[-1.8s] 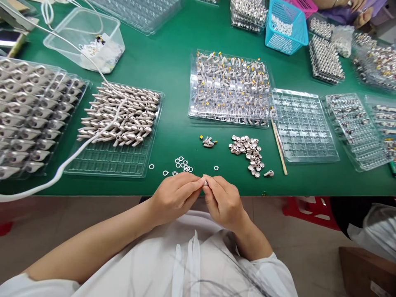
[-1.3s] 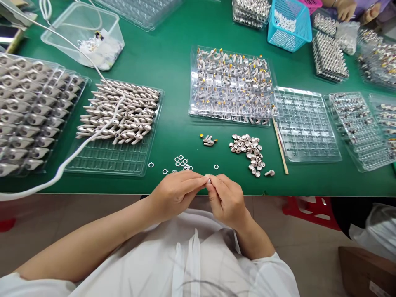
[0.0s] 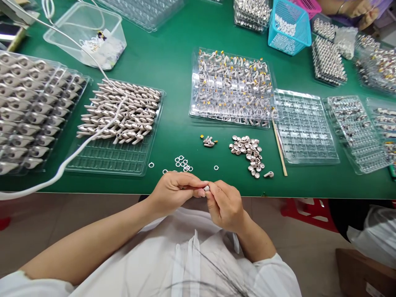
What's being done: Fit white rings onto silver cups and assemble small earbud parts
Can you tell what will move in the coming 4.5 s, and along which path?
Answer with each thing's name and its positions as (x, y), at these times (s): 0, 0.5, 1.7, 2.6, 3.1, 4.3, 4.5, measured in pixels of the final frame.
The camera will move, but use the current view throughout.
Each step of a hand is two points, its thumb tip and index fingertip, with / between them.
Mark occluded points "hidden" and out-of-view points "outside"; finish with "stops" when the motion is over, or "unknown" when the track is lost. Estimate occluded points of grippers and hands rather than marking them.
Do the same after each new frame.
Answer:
left hand: (207, 192)/(209, 187) (207, 191)/(207, 189) (201, 189)/(203, 189) (199, 190)/(207, 188) (198, 189)/(208, 187) (203, 183)/(209, 182) (201, 186)/(209, 185)
right hand: (210, 195)/(203, 186) (209, 196)/(203, 187) (208, 194)/(201, 181) (208, 192)/(200, 181) (208, 193)/(201, 182) (211, 188)/(205, 178) (210, 189)/(203, 179)

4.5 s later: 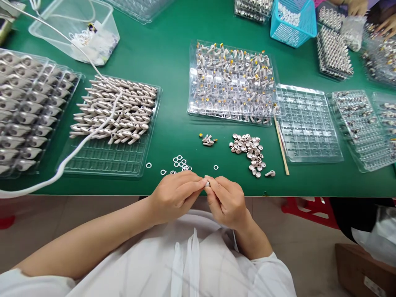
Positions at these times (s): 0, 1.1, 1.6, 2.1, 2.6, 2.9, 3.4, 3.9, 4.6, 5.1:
silver earbud assembly: (207, 183) (204, 185) (203, 186) (207, 185) (206, 186) (207, 189) (203, 188) (204, 182) (164, 180) (137, 145)
left hand: (199, 188)/(208, 187) (197, 193)/(208, 192) (197, 191)/(204, 191) (199, 185)/(204, 190) (199, 187)/(207, 190) (197, 194)/(210, 190) (194, 193)/(207, 190) (198, 189)/(208, 185) (159, 177)/(167, 177) (128, 147)/(133, 145)
right hand: (209, 190)/(202, 180) (206, 193)/(199, 189) (205, 192)/(198, 188) (208, 190)/(202, 183) (209, 193)/(202, 182) (209, 195)/(201, 185) (206, 195)/(199, 194) (207, 189)/(200, 184) (214, 185)/(205, 171) (215, 178)/(208, 167)

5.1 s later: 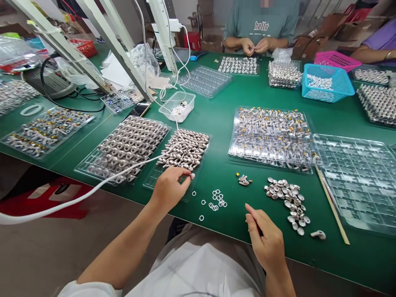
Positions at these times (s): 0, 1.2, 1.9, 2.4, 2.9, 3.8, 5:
earbud part with yellow-tipped flex circuit: (246, 182) (246, 182) (246, 182) (245, 185) (243, 213) (245, 219) (241, 229)
left hand: (187, 176)/(189, 175) (217, 193)/(218, 190) (233, 215)/(237, 213) (233, 213)/(236, 213) (240, 214)/(245, 214) (242, 216)/(242, 220) (238, 222)/(234, 229)
right hand: (250, 219)/(244, 206) (266, 233)/(262, 238) (276, 196)/(271, 188) (248, 186)/(247, 186) (248, 216)/(244, 218) (249, 222)/(247, 223) (247, 233)/(244, 235)

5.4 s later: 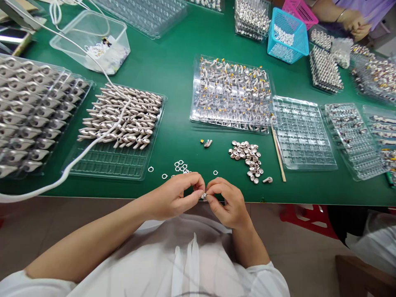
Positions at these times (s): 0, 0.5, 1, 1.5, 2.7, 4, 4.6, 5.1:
earbud part with yellow-tipped flex circuit: (204, 196) (217, 192) (226, 192) (229, 194) (221, 192) (204, 186) (206, 190) (204, 189)
small silver cup: hidden hidden hidden (235, 152) (215, 174) (203, 181) (203, 184) (201, 185)
left hand: (201, 191)/(198, 197) (179, 166)/(179, 172) (218, 164)/(215, 165) (227, 155)/(230, 157) (221, 176)/(220, 177) (201, 185)/(207, 181) (201, 185)/(209, 183) (201, 187)/(207, 185)
right hand: (210, 197)/(207, 199) (221, 191)/(220, 194) (226, 190)/(225, 193) (228, 191)/(227, 194) (220, 193)/(218, 194) (209, 184)/(209, 188) (208, 184)/(210, 190) (208, 187)/(209, 192)

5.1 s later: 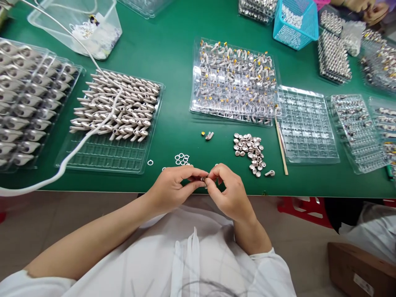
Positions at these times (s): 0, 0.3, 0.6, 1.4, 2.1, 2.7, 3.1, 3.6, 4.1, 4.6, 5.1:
earbud part with yellow-tipped flex circuit: (207, 183) (209, 178) (212, 181) (209, 179) (211, 176) (211, 176) (212, 175) (210, 184) (206, 182) (208, 184) (208, 179)
small silver cup: (203, 179) (204, 176) (206, 177) (204, 180) (204, 176) (205, 177) (206, 177) (210, 184) (203, 180) (206, 182) (206, 177)
right hand: (210, 180)/(211, 186) (207, 181)/(208, 174) (213, 179)/(214, 173) (210, 180)/(209, 175) (213, 179)/(208, 173) (210, 181)/(212, 173) (214, 183)/(214, 177) (213, 184)/(213, 181) (213, 183)/(210, 178) (213, 182)/(212, 181) (213, 183)/(211, 183)

